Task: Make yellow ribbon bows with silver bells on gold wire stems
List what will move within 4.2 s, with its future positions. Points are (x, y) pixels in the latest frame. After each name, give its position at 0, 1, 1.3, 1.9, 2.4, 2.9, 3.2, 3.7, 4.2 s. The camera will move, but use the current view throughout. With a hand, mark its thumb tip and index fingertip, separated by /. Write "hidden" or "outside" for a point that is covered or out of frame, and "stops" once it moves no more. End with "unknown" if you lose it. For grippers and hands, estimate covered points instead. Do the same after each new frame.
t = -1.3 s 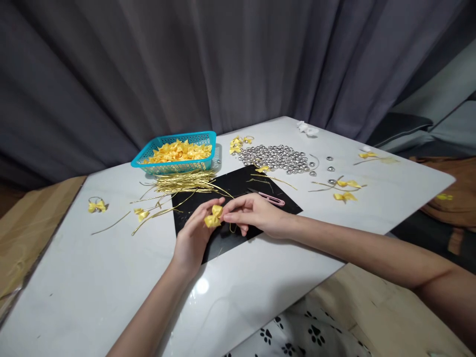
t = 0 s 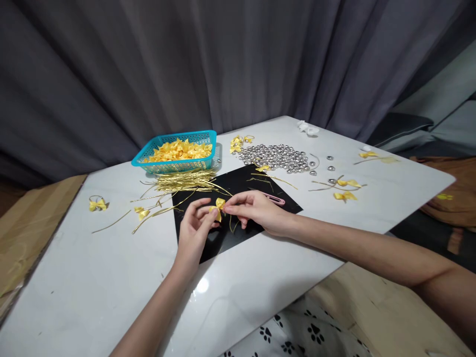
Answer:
yellow ribbon bow: (219, 205) (223, 214) (224, 216) stops
gold wire stem: (231, 225) (237, 218) (233, 214) (238, 222) hidden hidden hidden hidden hidden
left hand: (220, 209)/(212, 204) (228, 217)/(225, 207) (230, 219)/(228, 208) (229, 220)/(227, 208) (230, 221)/(228, 210) (224, 216)/(224, 205) (227, 217)/(226, 205) (225, 217)/(226, 205) (224, 219)/(229, 209)
right hand: (223, 210)/(222, 212) (238, 206)/(231, 209) (237, 211)/(229, 213) (237, 213)/(229, 216) (232, 222)/(235, 225) (234, 217)/(228, 218) (233, 216)/(230, 220) (231, 218)/(229, 221) (230, 221)/(229, 226)

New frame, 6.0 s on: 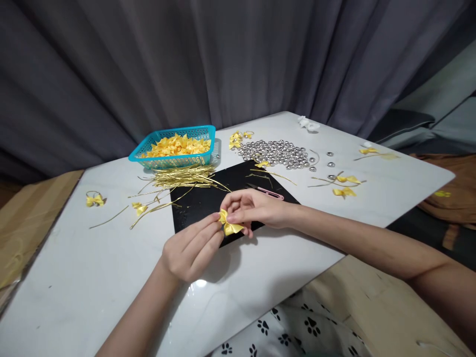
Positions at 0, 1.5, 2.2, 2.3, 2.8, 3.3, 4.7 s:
yellow ribbon bow: (230, 223) (221, 214) (226, 216) (226, 215) (228, 213) (228, 215) (220, 211)
gold wire stem: (230, 232) (226, 229) (231, 229) (232, 228) (238, 222) (238, 222) (238, 201)
left hand: (217, 238)/(230, 240) (218, 210)/(220, 222) (221, 210)/(223, 208) (225, 213)/(222, 210) (219, 216)/(221, 214) (219, 219)/(223, 217) (218, 210)/(219, 210)
right hand: (225, 220)/(223, 215) (224, 208)/(224, 209) (229, 206)/(229, 212) (229, 205)/(230, 212) (228, 202)/(229, 205) (226, 207)/(226, 211) (240, 184)/(240, 189)

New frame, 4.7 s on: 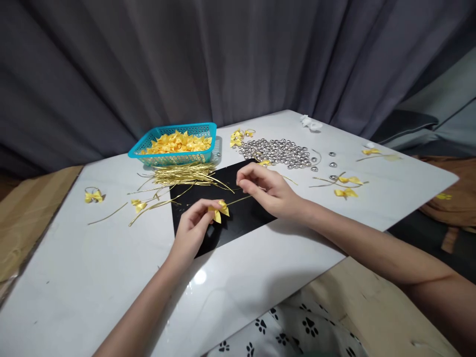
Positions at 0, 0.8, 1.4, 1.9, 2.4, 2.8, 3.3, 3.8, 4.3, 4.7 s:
gold wire stem: (239, 200) (227, 208) hidden hidden hidden (229, 202) (228, 205) (225, 209) hidden hidden
silver bell: hidden hidden hidden hidden hidden hidden hidden (248, 164) (225, 204) (225, 206)
left hand: (218, 209)/(219, 209) (225, 213)/(224, 206) (230, 219)/(227, 209) (228, 217)/(225, 207) (222, 206)/(220, 200) (214, 203)/(211, 200) (215, 202)/(210, 215) (219, 204)/(220, 209) (223, 209)/(229, 212) (216, 207)/(222, 210)
right hand: (241, 183)/(241, 188) (232, 207)/(228, 208) (233, 212)/(226, 211) (233, 207)/(227, 208) (225, 197)/(229, 201) (235, 189)/(235, 188) (280, 159)/(280, 158) (253, 159)/(246, 161) (226, 203)/(224, 207) (226, 204)/(223, 206)

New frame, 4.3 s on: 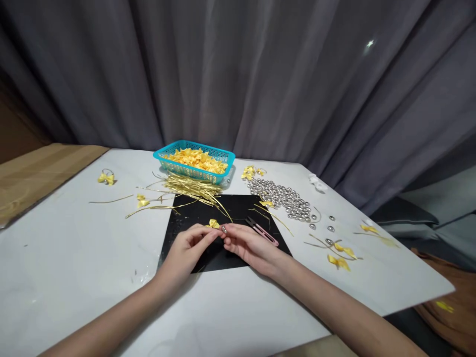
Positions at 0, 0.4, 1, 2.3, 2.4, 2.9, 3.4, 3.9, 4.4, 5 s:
yellow ribbon bow: (214, 225) (213, 228) (211, 229) (213, 228) (213, 228) (213, 228) (213, 229) (214, 226) (209, 230) (202, 229)
silver bell: (223, 229) (222, 231) (222, 233) (219, 237) (220, 237) (220, 238) (217, 242) (221, 243) (222, 249) (220, 262)
left hand: (220, 233)/(224, 238) (214, 228)/(218, 234) (214, 229)/(214, 216) (219, 232)/(218, 220) (219, 233)/(219, 221) (218, 232)/(217, 222) (218, 231)/(216, 224) (221, 236)/(220, 232) (223, 239)/(223, 248) (222, 248)/(221, 256)
right hand: (225, 228)/(221, 231) (224, 229)/(220, 230) (223, 231)/(220, 230) (221, 235)/(220, 234) (221, 235)/(219, 235) (220, 236)/(219, 235) (217, 237)/(217, 238) (222, 235)/(222, 239) (226, 232)/(225, 238) (234, 256)/(230, 255)

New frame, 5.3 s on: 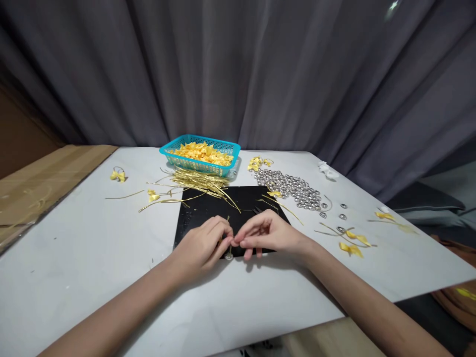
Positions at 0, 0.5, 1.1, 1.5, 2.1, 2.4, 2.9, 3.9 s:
yellow ribbon bow: (215, 227) (222, 240) (229, 224) (229, 224) (224, 229) (223, 239) (226, 230) (232, 253)
gold wire stem: (231, 245) (244, 216) (249, 210) (254, 209) (250, 213) (249, 220) (247, 222) (247, 226)
silver bell: (229, 256) (228, 238) (228, 219) (230, 219) (226, 225) (225, 235) (228, 237) (232, 245)
left hand: (228, 237)/(230, 243) (224, 231)/(223, 238) (227, 217)/(223, 226) (230, 228)/(225, 224) (224, 227)/(232, 222) (226, 230)/(232, 235) (232, 231)/(234, 221) (236, 251)/(240, 233)
right hand: (241, 245)/(234, 242) (267, 198)/(265, 194) (273, 186)/(269, 186) (283, 179)/(280, 182) (280, 195)/(278, 195) (281, 199)/(279, 201) (272, 200)/(271, 200) (257, 195)/(259, 197)

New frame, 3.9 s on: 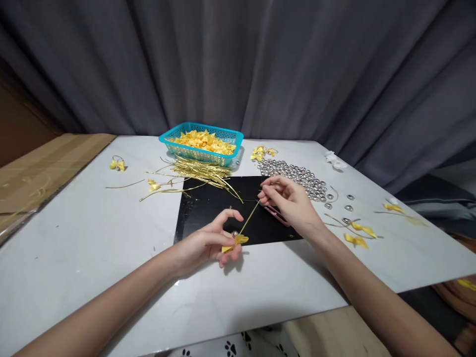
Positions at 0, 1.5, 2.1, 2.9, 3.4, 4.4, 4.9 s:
yellow ribbon bow: (234, 243) (228, 214) (234, 220) stops
gold wire stem: (250, 216) (255, 201) (254, 216) (253, 222) (243, 221) (229, 210) (229, 210)
silver bell: (235, 235) (227, 217) (237, 227) (236, 229) stops
left hand: (239, 241)/(243, 223) (228, 210)/(230, 217) (235, 221)/(231, 225) (235, 219)/(234, 224) stops
right hand: (262, 184)/(263, 187) (285, 175)/(284, 175) (277, 188)/(271, 189) (270, 198)/(262, 196) (249, 220)/(241, 222) (248, 222)/(239, 226) (247, 221)/(240, 227)

